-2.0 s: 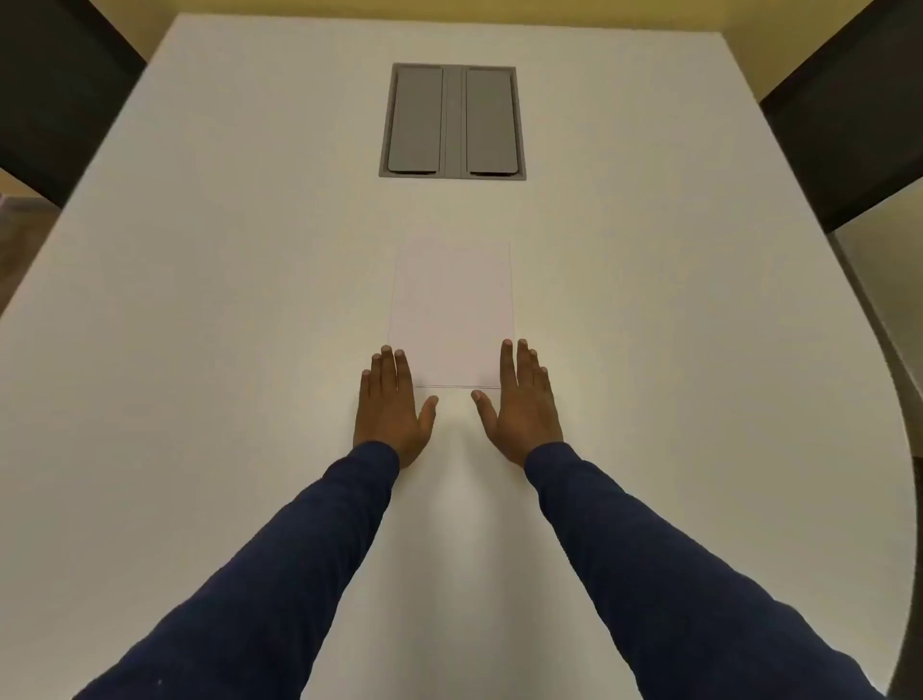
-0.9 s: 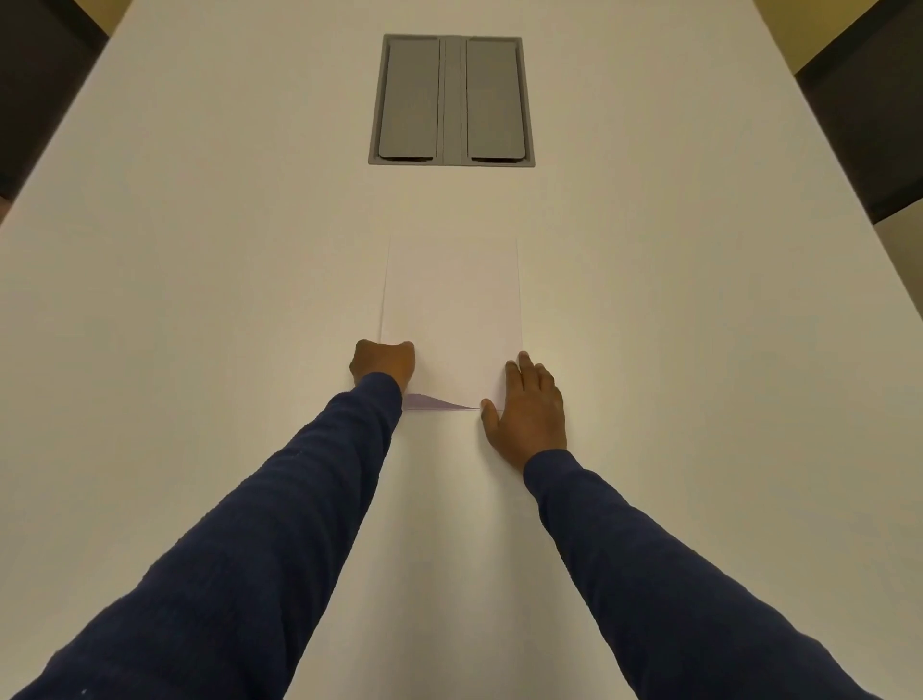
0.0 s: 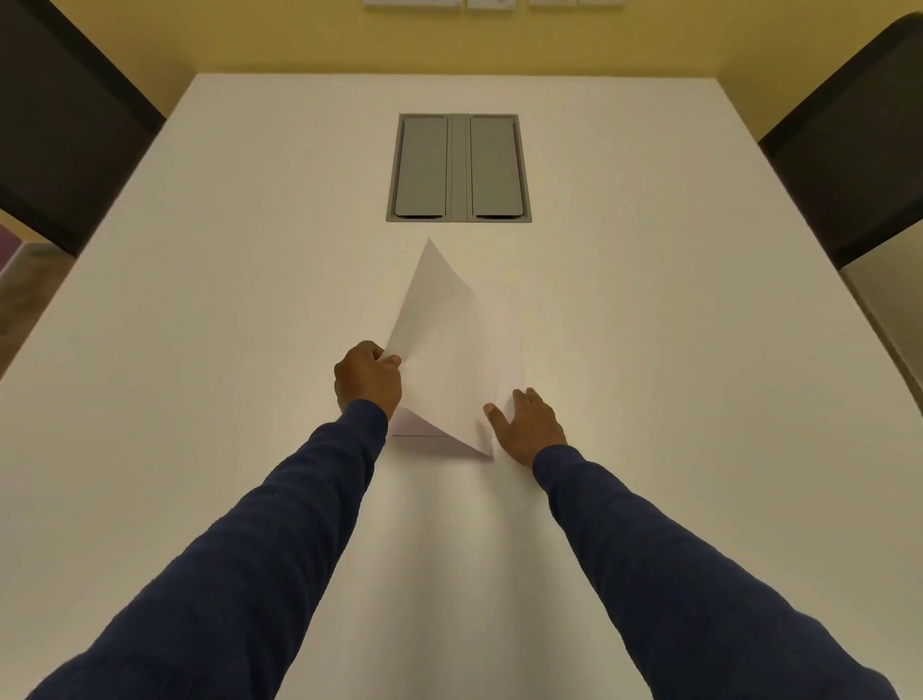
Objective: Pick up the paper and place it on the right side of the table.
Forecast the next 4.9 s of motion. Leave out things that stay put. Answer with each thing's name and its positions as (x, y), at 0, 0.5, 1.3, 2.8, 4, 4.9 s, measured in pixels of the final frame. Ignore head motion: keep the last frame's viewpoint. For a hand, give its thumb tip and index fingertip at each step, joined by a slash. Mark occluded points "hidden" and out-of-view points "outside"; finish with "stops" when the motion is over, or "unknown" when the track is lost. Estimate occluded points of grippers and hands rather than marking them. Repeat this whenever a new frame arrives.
white sheet of paper: (446, 358) (459, 398) outside outside outside outside
left hand: (388, 357)/(386, 368) (371, 417)/(370, 435) outside outside outside outside
right hand: (489, 404)/(516, 393) (528, 465)/(523, 472) outside unknown

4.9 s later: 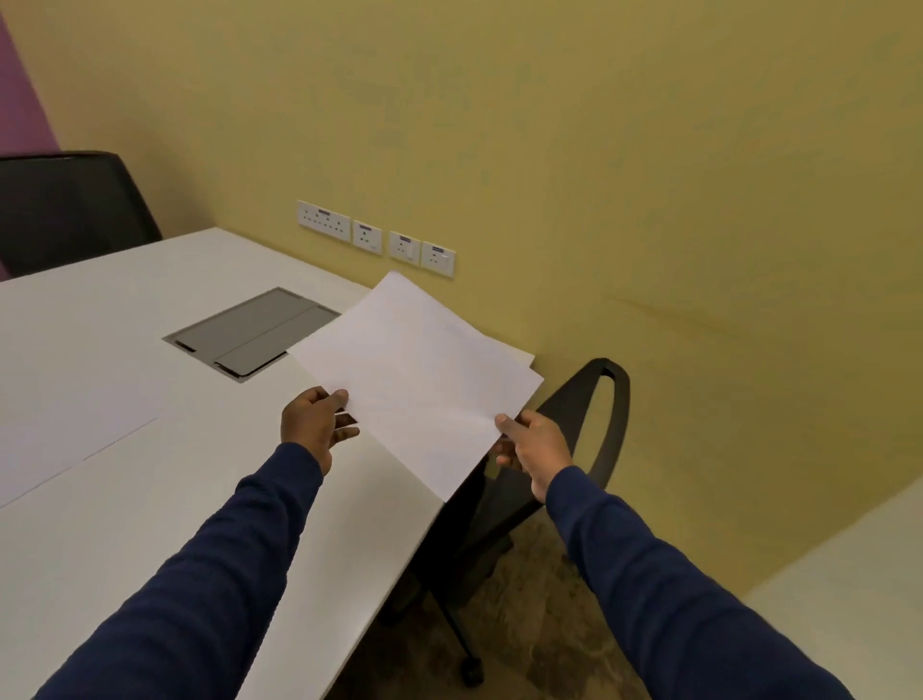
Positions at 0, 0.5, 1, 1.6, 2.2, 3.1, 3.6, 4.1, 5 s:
white sheet of paper: (418, 375) (421, 357) (413, 390) (406, 413) (404, 405) (412, 404) stops
left hand: (344, 396)/(339, 399) (368, 375)/(363, 378) (365, 405)/(364, 407) (397, 426)/(358, 406) (392, 422)/(356, 402) (399, 403)/(366, 380) (470, 387)/(433, 345) (524, 449)/(474, 372) outside
right hand: (500, 417)/(498, 424) (489, 376)/(492, 381) (464, 403)/(467, 401) (460, 414)/(461, 419) (429, 433)/(441, 405) (438, 404)/(449, 375) (485, 386)/(508, 344) (536, 445)/(576, 381) outside

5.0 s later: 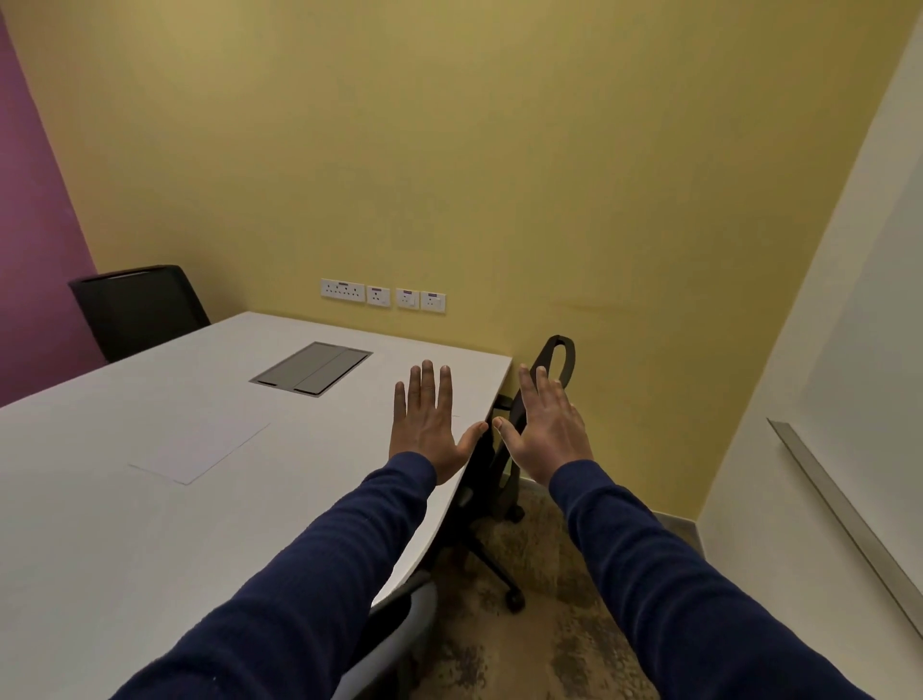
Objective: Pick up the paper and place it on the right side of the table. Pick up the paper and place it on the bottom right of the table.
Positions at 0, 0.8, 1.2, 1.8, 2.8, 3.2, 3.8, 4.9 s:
left hand: (480, 420)/(439, 366) (53, 655)/(14, 527) outside outside (48, 434)/(69, 412) (109, 450)/(116, 441) (146, 473)/(144, 453) (151, 421)/(138, 425)
right hand: (497, 417)/(528, 364) (164, 635)/(247, 509) outside outside (51, 422)/(100, 397) (115, 448)/(157, 430) (149, 474)/(187, 460) (147, 455)/(187, 444)

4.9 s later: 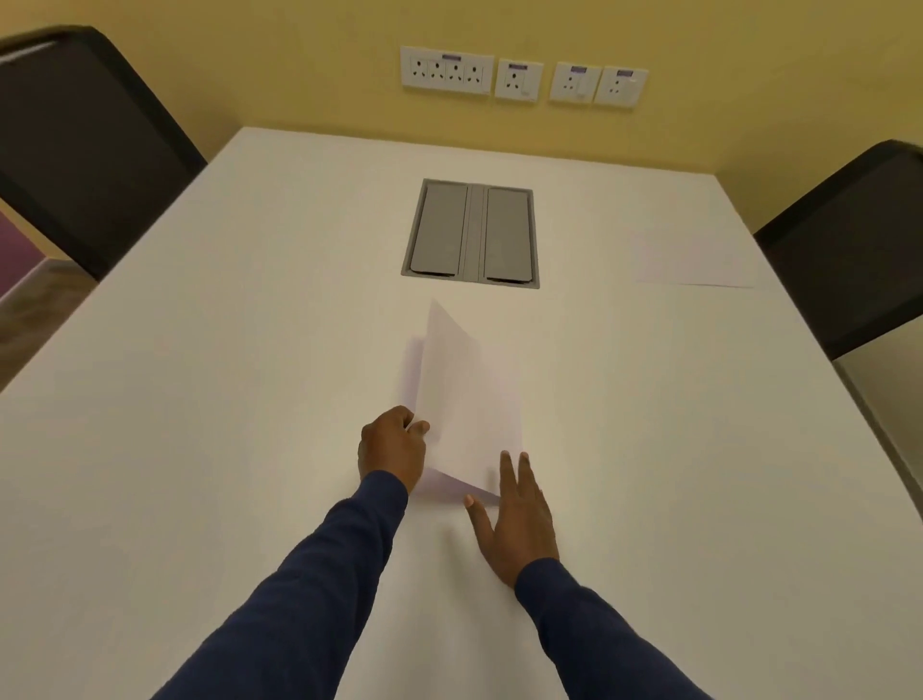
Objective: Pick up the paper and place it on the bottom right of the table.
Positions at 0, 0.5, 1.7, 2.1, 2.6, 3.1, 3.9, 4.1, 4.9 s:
white sheet of paper: (464, 404) (497, 381) (767, 641) (757, 649) (739, 634) (732, 621) (737, 620) (753, 623) (738, 584)
left hand: (415, 424)/(408, 443) (429, 444)/(421, 480) (665, 629)/(650, 622) (675, 602)/(658, 602) (663, 605)/(647, 531) (673, 635)/(658, 549) (655, 593)/(624, 513) (585, 572)/(550, 501) (430, 511)/(380, 477)
right hand: (471, 495)/(509, 452) (527, 467)/(494, 489) outside outside (851, 683)/outside (787, 687)/(821, 637) (752, 650)/(792, 604) (662, 614)/(696, 559) (457, 513)/(487, 462)

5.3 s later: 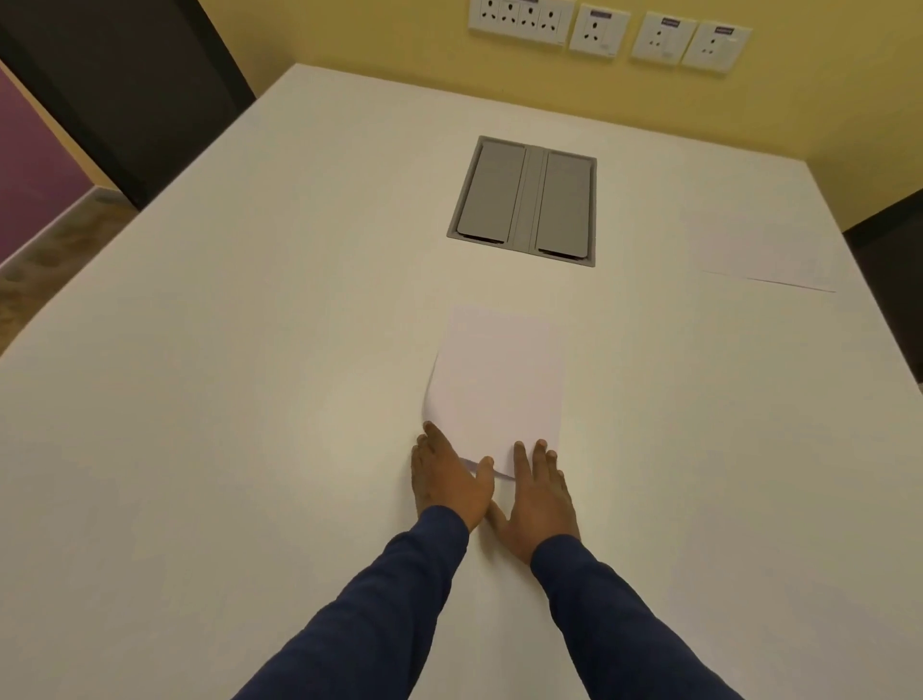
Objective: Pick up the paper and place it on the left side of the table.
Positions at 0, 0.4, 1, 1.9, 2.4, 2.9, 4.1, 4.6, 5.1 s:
white sheet of paper: (496, 387) (496, 388) (495, 391) (453, 443) (347, 654) hidden hidden hidden hidden
left hand: (486, 453)/(422, 423) (450, 408)/(431, 411) (420, 413)/(419, 408) (286, 452)/(289, 465) outside unknown
right hand: (483, 493)/(525, 438) (486, 489)/(527, 435) (497, 488)/(533, 427) (521, 415)/(633, 326) (551, 656)/(557, 637) unknown

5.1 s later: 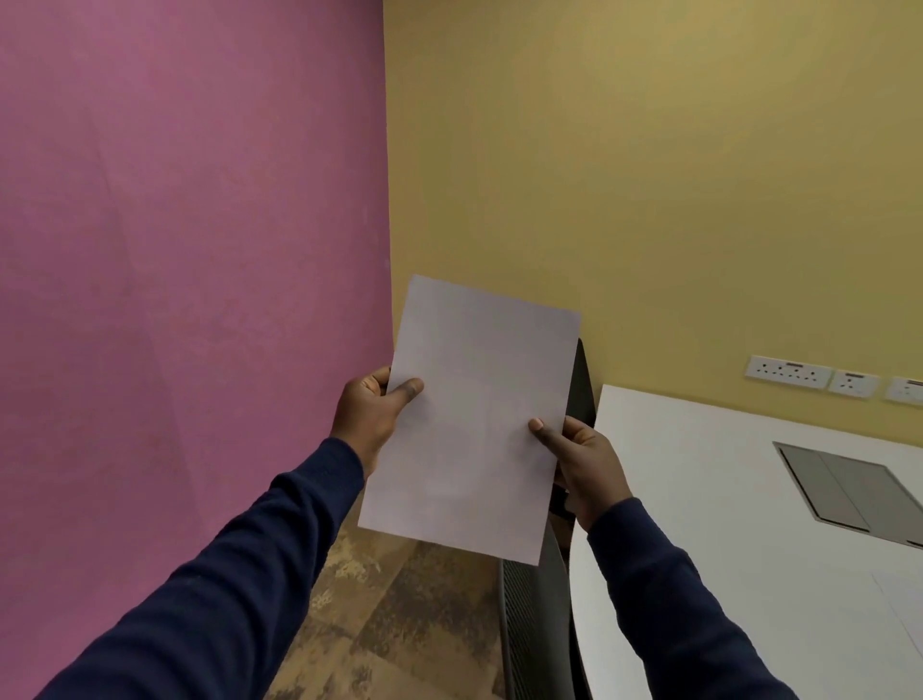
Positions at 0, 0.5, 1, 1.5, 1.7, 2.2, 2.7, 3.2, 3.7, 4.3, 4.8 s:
white sheet of paper: (473, 419) (441, 360) (501, 363) (584, 358) (606, 351) (624, 356) (644, 406) (649, 436) (658, 436) stops
left hand: (420, 381)/(421, 377) (419, 332)/(422, 331) (498, 335)/(499, 340) (561, 339)/(555, 343) (567, 334)/(563, 337) (585, 355)/(582, 357) (609, 404)/(607, 402) (619, 441)/(621, 420) (623, 454)/(629, 432) (623, 454)/(631, 432) (633, 435)/(644, 410)
right hand: (534, 423)/(529, 419) (498, 349)/(515, 350) (537, 344)/(547, 338) (635, 348)/(635, 349) (659, 345)/(660, 347) (676, 353)/(675, 355) (694, 412)/(694, 411) (698, 452)/(698, 451) (662, 447)/(684, 445) (656, 449)/(678, 448) (655, 436)/(680, 427)

